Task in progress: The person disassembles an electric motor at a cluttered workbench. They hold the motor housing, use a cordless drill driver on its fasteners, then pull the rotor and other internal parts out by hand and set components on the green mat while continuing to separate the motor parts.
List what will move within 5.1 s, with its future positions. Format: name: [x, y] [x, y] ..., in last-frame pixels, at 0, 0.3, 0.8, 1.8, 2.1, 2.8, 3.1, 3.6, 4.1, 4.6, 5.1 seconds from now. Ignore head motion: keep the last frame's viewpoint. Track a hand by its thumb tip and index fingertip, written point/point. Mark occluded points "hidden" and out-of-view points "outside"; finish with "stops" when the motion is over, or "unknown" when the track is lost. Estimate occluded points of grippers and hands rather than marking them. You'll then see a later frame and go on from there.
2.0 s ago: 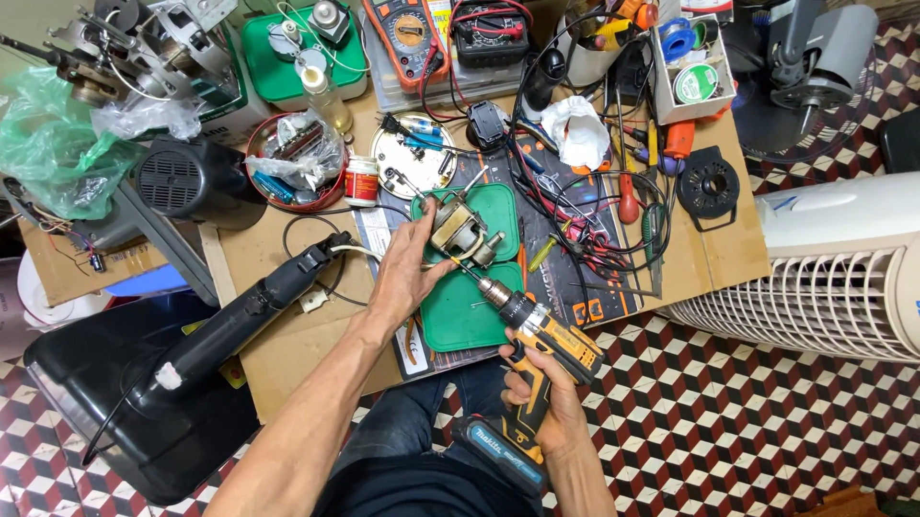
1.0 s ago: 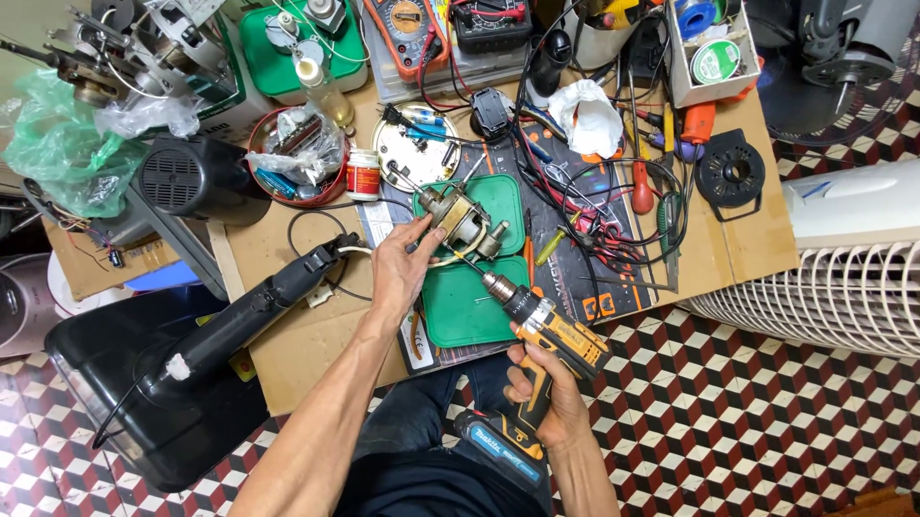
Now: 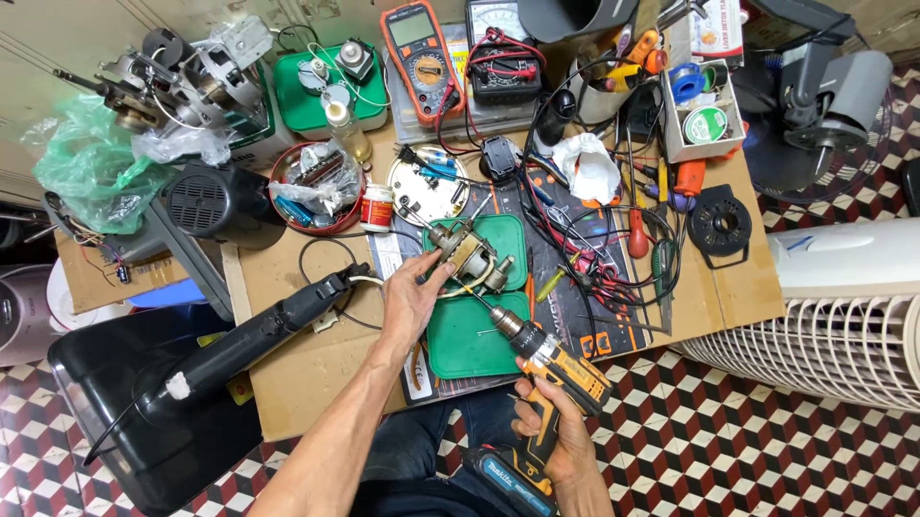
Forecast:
orange and black cordless drill: [553, 385] [552, 385] [552, 386] [608, 420] [647, 343] [628, 265] [639, 255] stops
metal motor end cover: [451, 241] [449, 240] [451, 240] [456, 247] [439, 248] [452, 234] [458, 245] [471, 254] [478, 253] stops
left hand: [450, 269]/[441, 251] [451, 267]/[441, 250] [451, 268]/[440, 251] [454, 271]/[442, 253] [437, 276]/[426, 258] [471, 282]/[416, 279] [498, 278]/[416, 260] [479, 290]/[438, 246] [480, 293]/[446, 243] [486, 284]/[447, 240] [488, 283]/[453, 236]
right hand: [539, 381]/[519, 363] [539, 382]/[520, 363] [541, 381]/[523, 363] [593, 412]/[576, 384] [636, 328]/[620, 312] [629, 293]/[631, 297] [526, 244]/[526, 227] [509, 295]/[504, 288] [495, 240]/[489, 239] [494, 238]/[493, 239] [497, 248]/[496, 245]

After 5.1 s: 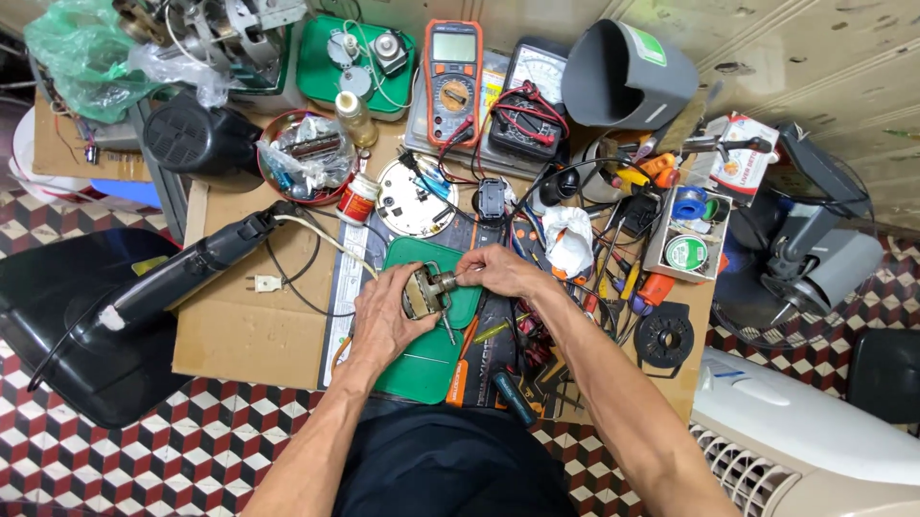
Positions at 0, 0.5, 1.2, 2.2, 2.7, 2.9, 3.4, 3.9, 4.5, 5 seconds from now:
right hand: [460, 283]/[460, 279] [472, 266]/[471, 277] [478, 268]/[477, 279] [483, 262]/[479, 262] [461, 269]/[458, 265] [446, 278]/[445, 270] [443, 279]/[471, 246] [446, 276]/[485, 243] [447, 278]/[483, 243] [464, 260]/[452, 269]

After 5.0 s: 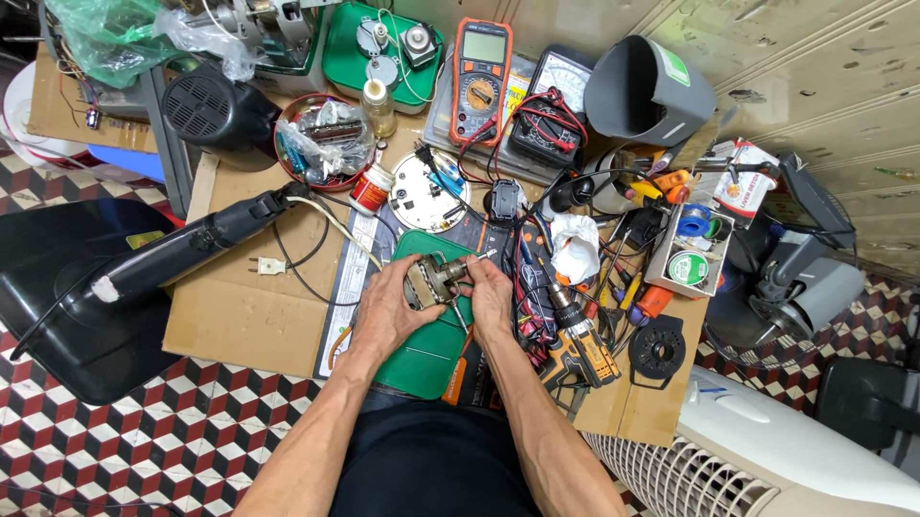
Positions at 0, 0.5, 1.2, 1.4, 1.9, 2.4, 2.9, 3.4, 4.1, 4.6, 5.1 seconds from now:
left hand: [440, 314]/[417, 256] [439, 314]/[417, 257] [438, 313]/[419, 259] [437, 315]/[419, 259] [437, 316]/[418, 260] [441, 313]/[422, 258] [443, 310]/[423, 258] [442, 317]/[425, 260] [439, 320]/[416, 253] [449, 302]/[436, 254] [455, 308]/[445, 249]
right hand: [472, 257]/[459, 265] [474, 258]/[461, 266] [457, 264]/[454, 265] [456, 268]/[454, 269] [491, 253]/[483, 256] [486, 252]/[481, 268] [484, 252]/[486, 270] [484, 261]/[494, 276] [484, 266]/[485, 287] [483, 259]/[486, 281] [473, 266]/[477, 290]

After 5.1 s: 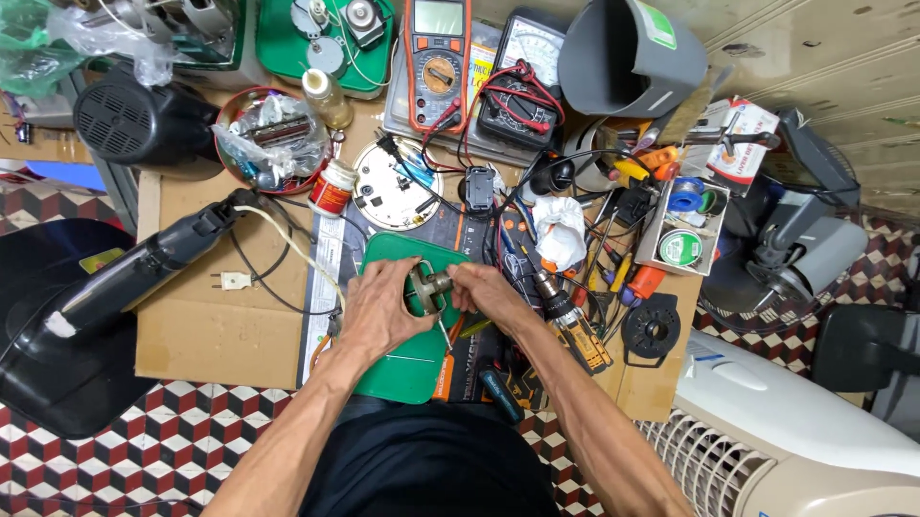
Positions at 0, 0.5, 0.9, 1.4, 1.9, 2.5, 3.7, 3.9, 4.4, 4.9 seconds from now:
electric fan motor with shaft: [411, 292] [396, 298] [392, 302] [389, 305] [396, 301] [395, 315] [396, 307] [377, 317] [343, 340] [345, 337]
metal motor end cover: [431, 287] [433, 286] [439, 281] [440, 284] [536, 266] [521, 303] [513, 319] stops
left hand: [431, 321]/[417, 259] [414, 334]/[391, 258] [409, 329]/[385, 268] [422, 299]/[418, 288] [426, 303]/[419, 297] [430, 308]/[424, 277] [401, 341]/[384, 282] [388, 344]/[365, 290] [367, 380]/[314, 308] [371, 372]/[314, 307]
right hand: [451, 270]/[457, 294] [445, 271]/[449, 267] [448, 271]/[447, 273] [451, 279]/[449, 277] [555, 278]/[543, 269] [553, 324]/[536, 308] [465, 311]/[479, 289] [431, 324]/[427, 285] [397, 318]/[365, 317] [374, 331]/[369, 305]

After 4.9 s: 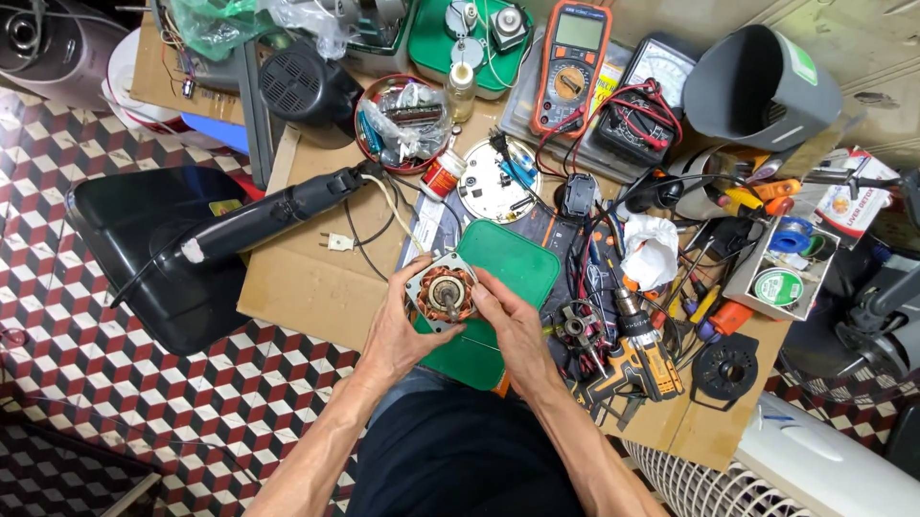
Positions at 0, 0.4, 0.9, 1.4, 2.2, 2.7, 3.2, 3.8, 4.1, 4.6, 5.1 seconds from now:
electric fan motor with shaft: [444, 293] [447, 295] [454, 297] [469, 291] [468, 295] stops
left hand: [462, 331]/[424, 258] [467, 324]/[431, 258] [473, 321]/[442, 265] [483, 319]/[455, 261] [486, 319]/[459, 262] [489, 321]/[460, 263] [488, 319]/[460, 261] [484, 319]/[452, 262] stops
right hand: [476, 291]/[467, 270] [476, 290]/[469, 271] [485, 295]/[473, 276] [517, 299]/[512, 279] [476, 318]/[477, 303] [477, 324]/[478, 307] [474, 320]/[475, 303] [473, 334]/[469, 312] [483, 342]/[484, 323] [479, 349]/[486, 338] [474, 345]/[478, 330]

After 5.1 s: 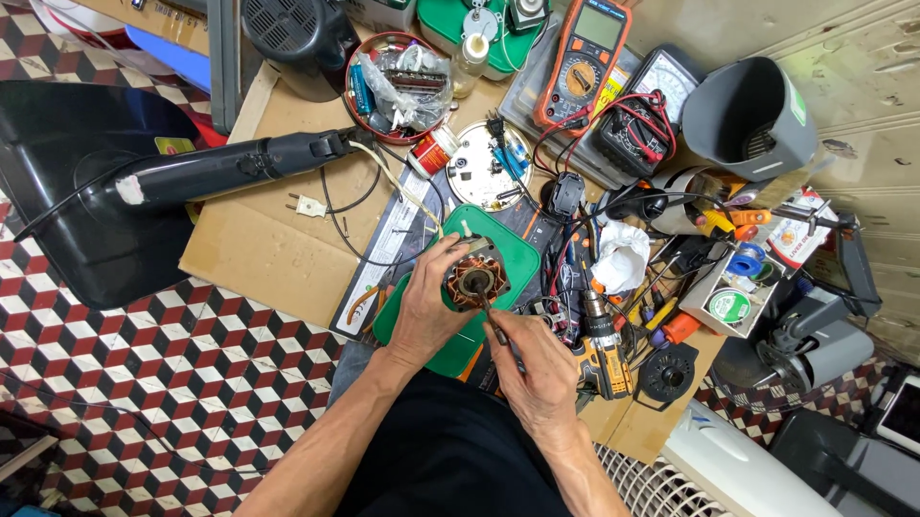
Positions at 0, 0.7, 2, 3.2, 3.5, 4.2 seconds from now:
electric fan motor with shaft: [474, 279] [474, 273] [468, 264] [458, 267] [462, 264] [466, 264]
left hand: [485, 301]/[462, 246] [486, 300]/[461, 239] [424, 280]/[419, 270] [431, 270]/[434, 261] [435, 267]/[427, 265] [436, 253]/[424, 270]
right hand: [486, 329]/[495, 315] [496, 311]/[511, 274] [479, 284]/[481, 253] [483, 266]/[483, 258] [487, 258]/[485, 261] [492, 245]/[478, 256]

